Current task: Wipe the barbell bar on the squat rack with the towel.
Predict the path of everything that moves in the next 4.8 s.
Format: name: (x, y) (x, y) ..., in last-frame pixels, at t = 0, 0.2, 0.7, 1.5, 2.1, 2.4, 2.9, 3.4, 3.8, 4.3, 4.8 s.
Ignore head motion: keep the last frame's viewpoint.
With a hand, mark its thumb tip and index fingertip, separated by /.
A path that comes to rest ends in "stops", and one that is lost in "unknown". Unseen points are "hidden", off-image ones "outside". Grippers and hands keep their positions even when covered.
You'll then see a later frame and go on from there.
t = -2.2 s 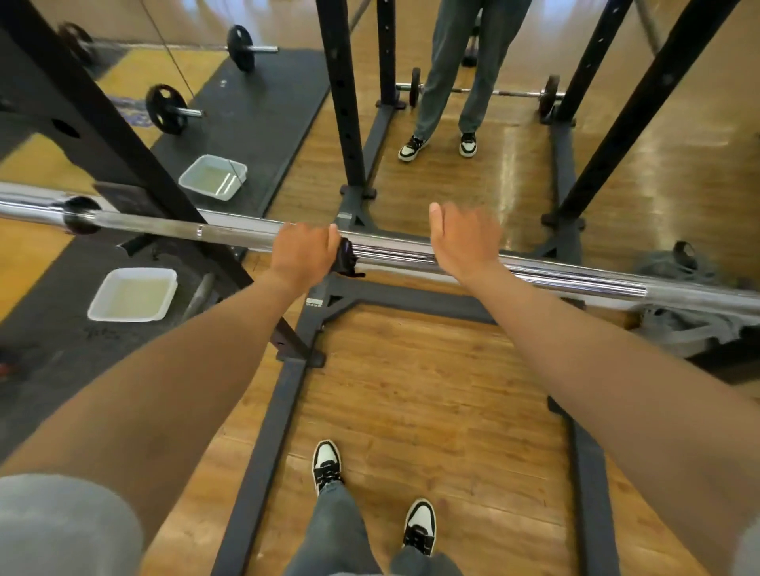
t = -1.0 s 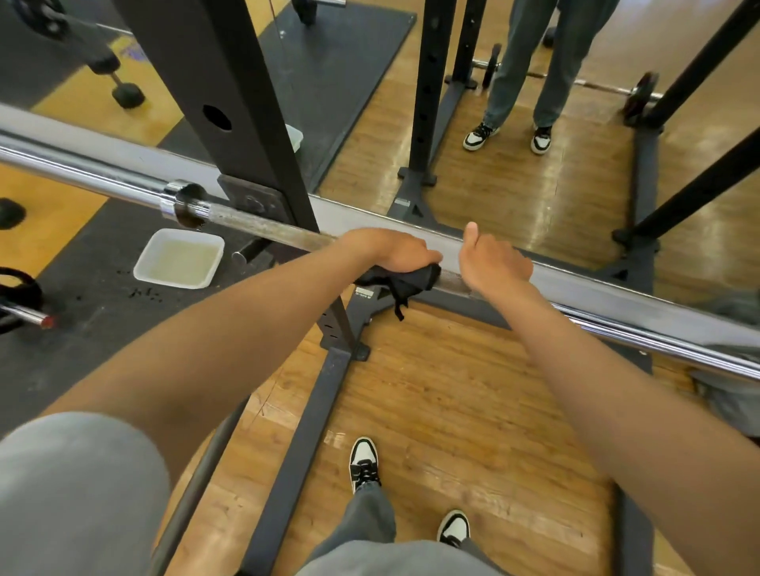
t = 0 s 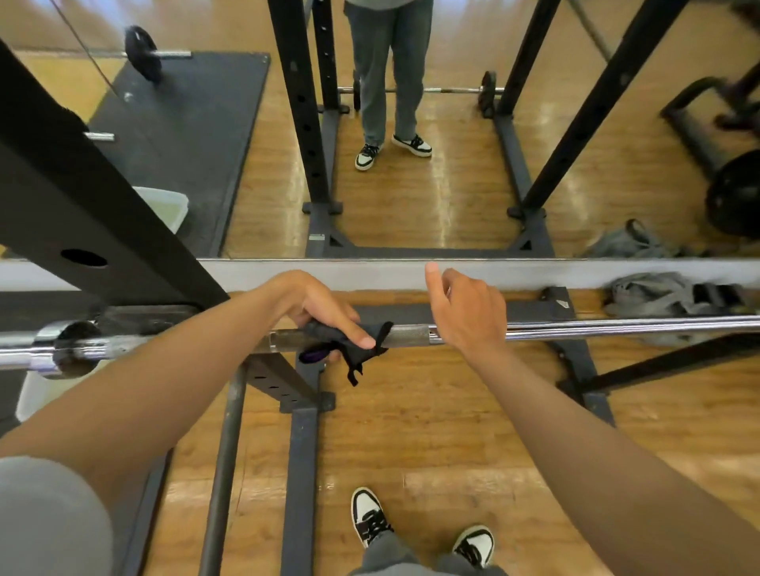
small black towel: (344, 343) (326, 341) (372, 341) (303, 345) (329, 345) (404, 347) (399, 350) (320, 345) (368, 345) (404, 351) (378, 351)
left hand: (372, 355)/(349, 358) (362, 369)/(336, 363) (400, 361)/(384, 355) (341, 381)/(315, 364) (372, 388)/(348, 359) (449, 377)/(432, 355) (446, 376)/(434, 348) (373, 384)/(347, 361) (412, 366)/(382, 353) (451, 374)/(422, 355) (424, 288)/(391, 328)
right hand: (432, 266)/(445, 302) (437, 266)/(449, 303) (449, 262)/(454, 302) (449, 264)/(453, 302) (441, 266)/(447, 304) (448, 267)/(443, 297) stops

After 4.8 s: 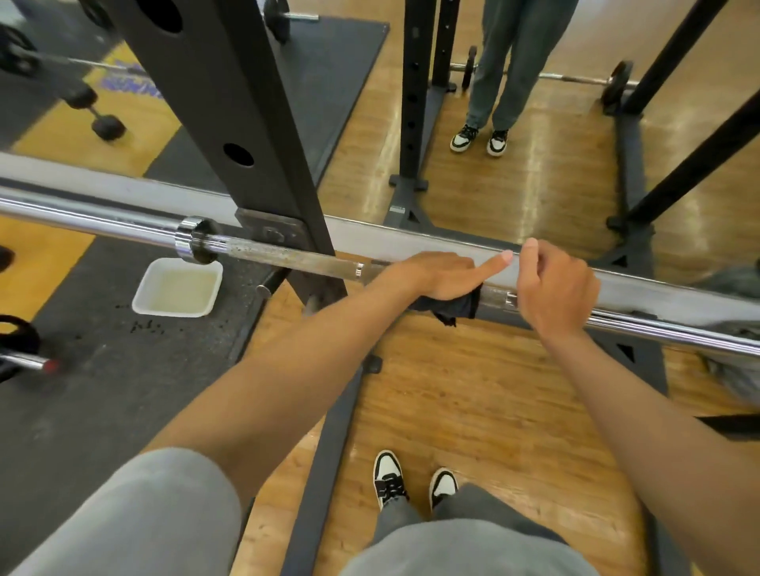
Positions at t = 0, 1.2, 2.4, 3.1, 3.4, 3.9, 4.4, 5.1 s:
small black towel: (451, 305) (454, 308) (518, 337) (452, 313) (467, 313) (446, 305) (425, 303) (427, 297)
left hand: (515, 249)/(466, 290) (503, 333)/(469, 312) (525, 267)/(493, 306) (471, 273)/(457, 283) (495, 246)/(461, 270) (492, 332)/(461, 319) (458, 325)/(437, 321) (484, 310)/(447, 325)
right hand: (540, 240)/(532, 272) (551, 239)/(539, 271) (575, 242)/(548, 269) (568, 240)/(539, 272) (568, 241)/(542, 266) (572, 240)/(547, 269) (569, 240)/(548, 273) (566, 235)/(547, 273)

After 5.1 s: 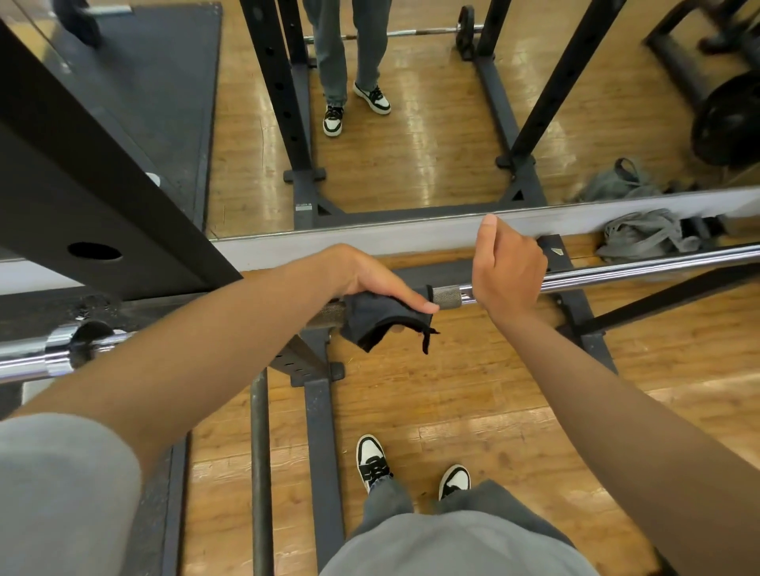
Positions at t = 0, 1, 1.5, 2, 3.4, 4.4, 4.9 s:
small black towel: (382, 318) (379, 320) (387, 318) (394, 317) (327, 305) (297, 309) (326, 335)
left hand: (448, 319)/(410, 335) (433, 325)/(403, 332) unknown
right hand: (497, 216)/(488, 255) (494, 220)/(490, 255) (497, 220)/(493, 254) (498, 220)/(491, 254) (488, 220)/(479, 256) (373, 225)/(386, 259) (382, 223)/(390, 261)

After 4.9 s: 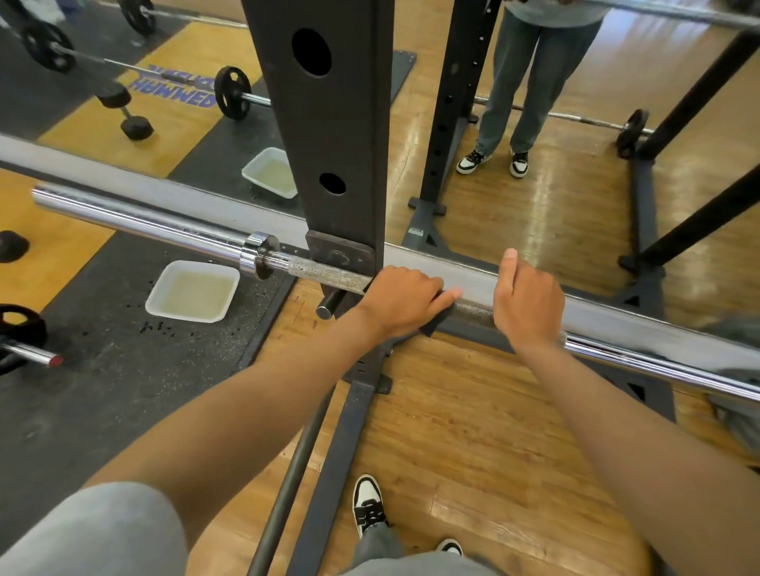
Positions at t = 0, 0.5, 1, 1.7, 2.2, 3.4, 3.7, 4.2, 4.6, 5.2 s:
small black towel: (430, 324) (452, 324) (427, 307) (418, 310) (436, 314) (441, 324) (434, 323) (438, 308) (419, 310) (408, 300)
left hand: (457, 290)/(425, 299) (489, 315)/(443, 313) (451, 338)/(431, 329) (442, 342)/(421, 320) (440, 344)/(431, 304) (457, 291)/(430, 308) (440, 285)/(420, 299) (431, 289)/(413, 304) (483, 301)/(464, 320) (477, 297)/(451, 319)

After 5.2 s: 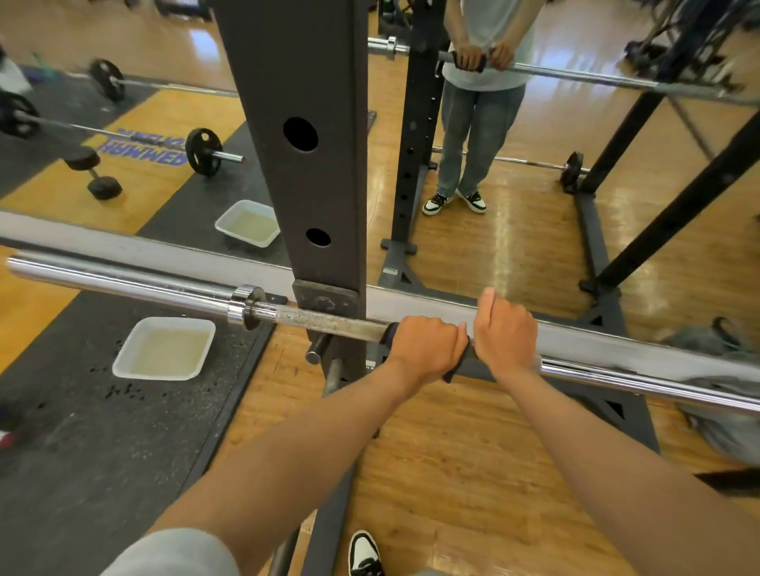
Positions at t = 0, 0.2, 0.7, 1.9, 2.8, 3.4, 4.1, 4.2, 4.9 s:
small black towel: (394, 337) (442, 363) (422, 340) (411, 343) (301, 321) (270, 299) (299, 325) stops
left hand: (458, 329)/(437, 352) (462, 318)/(444, 331) (416, 331)/(400, 333) (463, 329)/(458, 352) (289, 327)/(287, 331) (290, 340)/(273, 297) (331, 341)/(317, 313) (338, 348)/(314, 309) (330, 345)/(315, 315)
right hand: (493, 298)/(488, 316) (495, 282)/(491, 314) (488, 286)/(486, 320) (513, 287)/(498, 316) (406, 309)/(418, 322) (363, 355)/(343, 338) (383, 305)/(379, 304) (389, 304)/(387, 304) (378, 301)/(393, 315)

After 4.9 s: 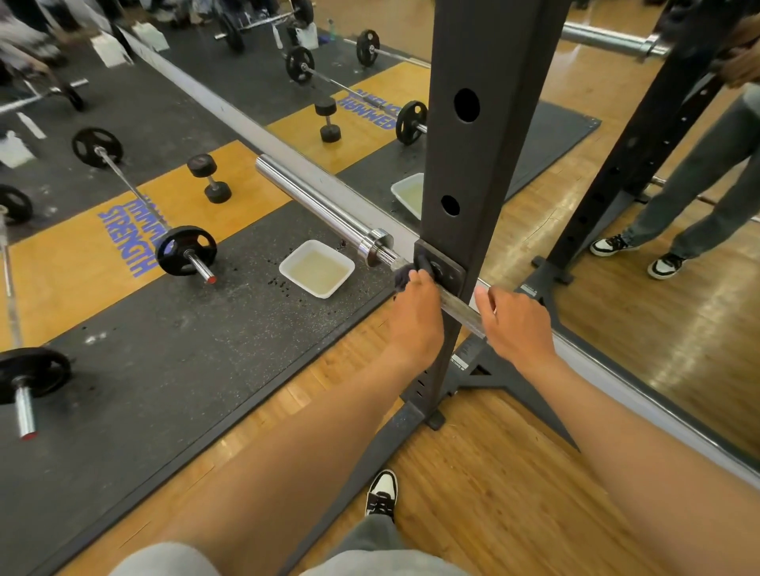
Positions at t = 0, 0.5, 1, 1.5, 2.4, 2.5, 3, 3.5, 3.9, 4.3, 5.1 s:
small black towel: (405, 277) (439, 298) (439, 292) (386, 240) (458, 304) (442, 295) (398, 253) (386, 260) stops
left hand: (420, 307)/(420, 276) (437, 333)/(456, 288) (421, 333)/(437, 287) (366, 270)/(381, 253) (453, 320)/(460, 314) (421, 304)/(426, 312) (389, 275)/(399, 253) (411, 285)/(403, 266) (388, 293)/(396, 268) (389, 293)/(395, 279) (381, 288)/(388, 279)
right hand: (480, 289)/(489, 311) (492, 286)/(498, 308) (503, 283)/(504, 317) (499, 285)/(503, 316) (502, 292)/(504, 313) (502, 290)/(503, 317) (499, 287)/(499, 317) (499, 286)/(497, 314) (500, 290)/(494, 310) (500, 287)/(497, 313) (491, 283)/(493, 309)

